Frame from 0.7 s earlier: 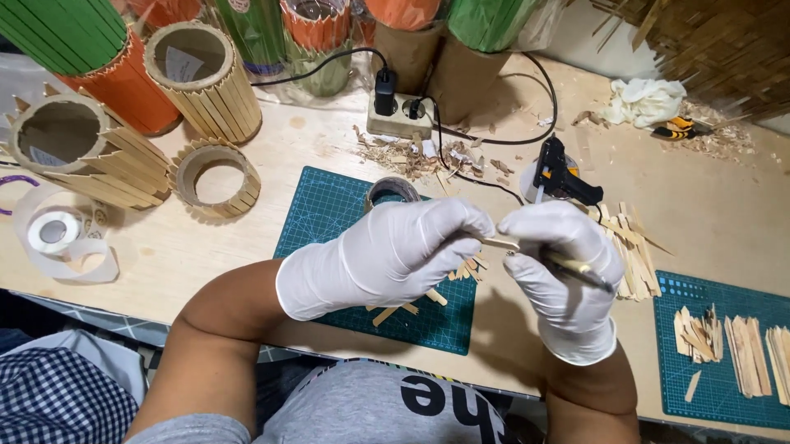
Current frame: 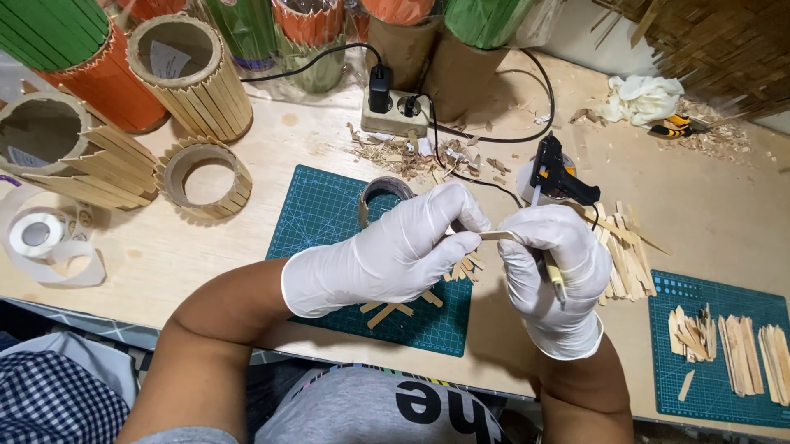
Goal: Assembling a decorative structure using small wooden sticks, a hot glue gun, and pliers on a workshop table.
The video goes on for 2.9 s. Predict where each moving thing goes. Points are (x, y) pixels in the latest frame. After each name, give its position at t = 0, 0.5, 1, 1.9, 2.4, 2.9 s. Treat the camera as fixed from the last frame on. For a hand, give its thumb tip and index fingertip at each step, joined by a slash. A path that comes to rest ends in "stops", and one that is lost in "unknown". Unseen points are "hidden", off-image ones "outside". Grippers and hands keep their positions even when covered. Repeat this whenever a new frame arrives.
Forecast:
short wooden stick: (495, 234) (475, 196) (495, 204) (485, 217) (488, 236) (484, 240)
pale yellow craft knife: (552, 270) (519, 280) (530, 253) (529, 243) (511, 250) (494, 257)
left hand: (471, 236)/(480, 234) (465, 201)/(468, 206) (479, 203)/(480, 203) (467, 224)/(489, 197) (470, 240)/(498, 201) (466, 234)/(506, 203)
right hand: (493, 235)/(500, 256) (487, 233)/(489, 253) (484, 218)/(496, 207) (534, 251)/(499, 213) (519, 264)/(487, 228) (512, 261)/(480, 232)

